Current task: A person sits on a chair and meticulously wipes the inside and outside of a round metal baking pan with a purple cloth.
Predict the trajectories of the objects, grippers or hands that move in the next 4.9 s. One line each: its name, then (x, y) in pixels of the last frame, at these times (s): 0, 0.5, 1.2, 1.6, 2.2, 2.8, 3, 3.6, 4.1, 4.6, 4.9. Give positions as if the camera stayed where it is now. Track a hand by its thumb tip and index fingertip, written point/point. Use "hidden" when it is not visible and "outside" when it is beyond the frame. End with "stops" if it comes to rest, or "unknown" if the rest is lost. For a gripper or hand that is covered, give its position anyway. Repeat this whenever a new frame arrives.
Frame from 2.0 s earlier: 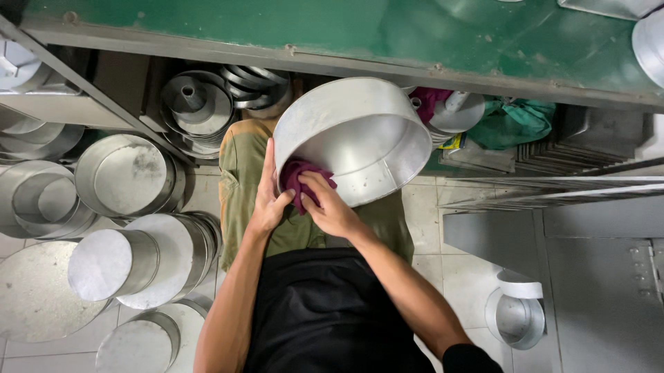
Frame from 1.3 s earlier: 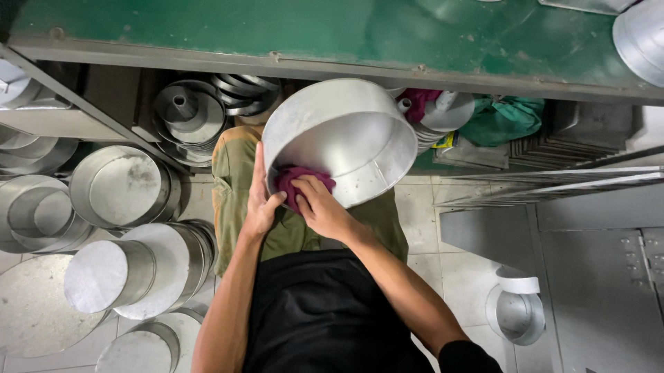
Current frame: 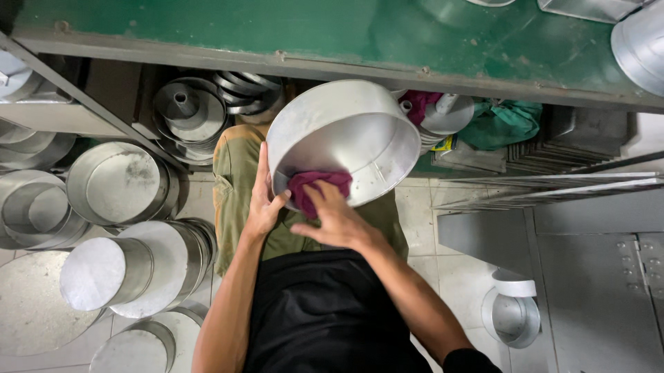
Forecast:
round metal baking pan: (343, 145) (367, 141) (349, 141) stops
purple cloth: (316, 190) (322, 178) (351, 175) (340, 177) (378, 160) (365, 168) (383, 155) (399, 148) (304, 184) (355, 176) (322, 187)
left hand: (289, 192)/(262, 143) (281, 197)/(273, 149) (299, 192)/(265, 148) (298, 194)/(266, 146) (298, 190)/(266, 143) (287, 189)/(270, 146) (289, 188)/(269, 146) (290, 189)/(271, 146) (286, 190)/(267, 146) (286, 187)/(268, 144) (271, 198)/(250, 143)
right hand: (286, 228)/(304, 189) (304, 195)/(304, 181) (338, 199)/(336, 188) (333, 194)/(328, 186) (367, 184)/(364, 175) (353, 194)/(353, 184) (368, 184)/(368, 170) (385, 172)/(386, 157) (299, 198)/(290, 183) (330, 200)/(334, 186) (316, 200)/(310, 182)

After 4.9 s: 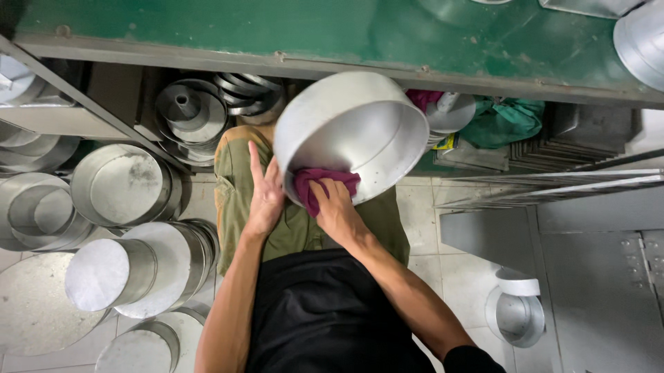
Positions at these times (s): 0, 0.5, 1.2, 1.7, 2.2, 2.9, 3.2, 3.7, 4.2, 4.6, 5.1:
round metal baking pan: (351, 140) (362, 141) (354, 143) (347, 147) (355, 147) (357, 148) (350, 146) (354, 146) (354, 141) (352, 144) (386, 143)
purple cloth: (323, 186) (304, 174) (386, 154) (316, 184) (323, 186) (348, 181) (322, 188) (310, 195) (391, 145) (314, 187) (323, 185)
left hand: (271, 198)/(250, 143) (288, 187)/(279, 150) (297, 196)/(265, 144) (287, 199)/(273, 149) (307, 208)/(281, 146) (306, 212)/(281, 148) (306, 205)/(276, 150) (307, 201)/(278, 145) (313, 198)/(283, 149) (309, 199)/(281, 149) (290, 198)/(295, 163)
right hand: (317, 200)/(310, 182) (293, 184)/(298, 173) (374, 178)/(371, 170) (313, 203)/(307, 191) (312, 206)/(303, 190) (341, 204)/(327, 191) (318, 209)/(303, 197) (313, 221)/(292, 196) (389, 161)/(383, 152) (313, 210)/(301, 183) (304, 178)/(317, 151)

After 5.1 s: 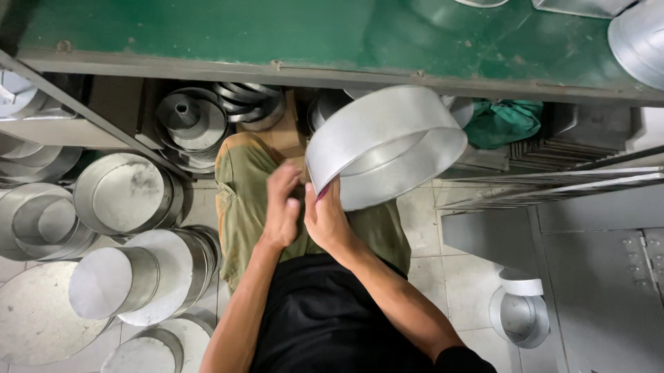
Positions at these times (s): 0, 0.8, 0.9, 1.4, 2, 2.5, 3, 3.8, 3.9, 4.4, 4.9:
round metal baking pan: (385, 147) (360, 145) (356, 145) (353, 144) (349, 150) (349, 148) (350, 150) (346, 149) (346, 150) (356, 143) (349, 142)
purple cloth: (323, 191) (393, 157) (390, 157) (347, 178) (306, 187) (359, 176) (394, 151) (362, 178) (381, 170) (317, 183) (294, 179)
left hand: (290, 204)/(295, 169) (306, 201)/(276, 157) (301, 200)/(274, 156) (299, 198)/(271, 158) (288, 201)/(265, 158) (290, 200)/(266, 154) (293, 202)/(270, 157) (285, 202)/(264, 156) (287, 204)/(266, 156) (283, 197)/(260, 154) (281, 205)/(271, 154)
right hand: (304, 183)/(317, 157) (386, 176)/(383, 167) (378, 180)/(375, 171) (344, 195)/(337, 185) (305, 197)/(295, 185) (351, 188)/(344, 188) (389, 183)/(385, 177) (335, 217)/(346, 184) (343, 209)/(368, 174) (317, 208)/(312, 186) (281, 192)/(280, 175)

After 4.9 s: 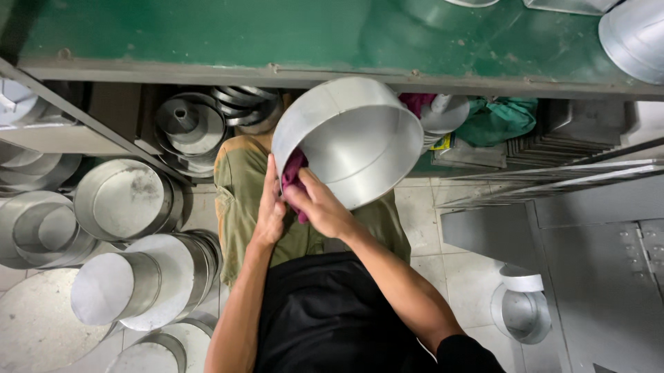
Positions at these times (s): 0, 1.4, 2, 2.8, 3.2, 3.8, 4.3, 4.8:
round metal baking pan: (348, 143) (346, 149) (345, 147) (339, 146) (344, 150) (335, 156) (358, 197) (359, 189)
purple cloth: (295, 180) (371, 172) (376, 169) (313, 188) (392, 132) (328, 205) (381, 189) (382, 170)
left hand: (282, 206)/(271, 156) (289, 199)/(266, 157) (293, 198)/(265, 155) (289, 197)/(261, 160) (294, 201)/(265, 155) (271, 190)/(252, 158) (299, 183)/(299, 167) (301, 177)/(307, 158)
right hand: (282, 192)/(280, 176) (365, 201)/(357, 185) (374, 196)/(363, 182) (311, 206)/(303, 197) (382, 154)/(383, 147) (337, 219)/(324, 210) (384, 205)/(373, 189) (384, 177)/(380, 166)

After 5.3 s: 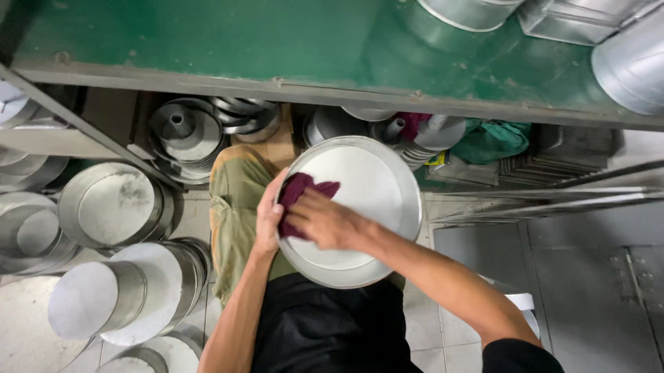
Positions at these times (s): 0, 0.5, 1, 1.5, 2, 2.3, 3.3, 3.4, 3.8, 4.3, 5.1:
round metal baking pan: (349, 211) (346, 213) (347, 211) (350, 214) (351, 213) (350, 212) (312, 218) stops
purple cloth: (302, 201) (366, 172) (368, 170) (307, 223) (351, 186) (351, 207) (321, 220) (323, 219) (309, 209) (303, 212) (301, 207)
left hand: (280, 206)/(288, 170) (281, 219)/(284, 175) (276, 224)/(278, 175) (282, 222)/(283, 177) (281, 224)/(279, 176) (283, 223)/(281, 174) (314, 216)/(297, 206) (311, 226)/(303, 207) (290, 205)/(287, 197) (292, 222)/(287, 175) (277, 196)/(274, 156)
right hand: (288, 227)/(281, 218) (354, 183)/(352, 161) (357, 184)/(357, 165) (308, 248)/(295, 242) (343, 206)/(351, 168) (354, 210)/(358, 191) (331, 207)/(328, 206) (338, 212)/(339, 206) (317, 202)/(336, 225) (327, 189)/(319, 175) (332, 195)/(331, 196)

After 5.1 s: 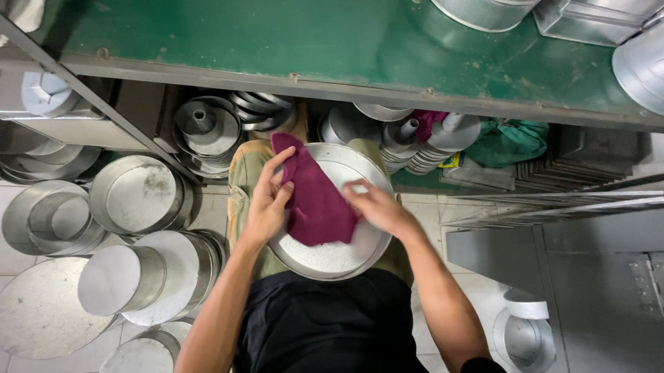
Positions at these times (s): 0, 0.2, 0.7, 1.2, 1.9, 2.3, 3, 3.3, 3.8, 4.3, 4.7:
purple cloth: (314, 197) (314, 197) (302, 189) (302, 191) (337, 187) (335, 181) (340, 182) (345, 178) (335, 176) (341, 183) (343, 175)
left hand: (292, 184)/(291, 147) (286, 186)/(289, 155) (292, 199)/(276, 149) (283, 196)/(272, 153) (297, 190)/(288, 144) (286, 184)/(284, 159) (282, 171)/(281, 160) (281, 173)/(280, 163) (275, 173)/(270, 160) (283, 180)/(276, 176) (275, 175)/(261, 167)
right hand: (345, 186)/(344, 188) (337, 188)/(338, 215) (342, 182)/(340, 188) (336, 186)/(328, 194) (390, 181)/(397, 167) (392, 181)/(398, 159) (406, 175)/(409, 167) (407, 174)/(412, 167) (407, 176)/(413, 169) (410, 166)/(411, 157) (416, 162)/(424, 146)

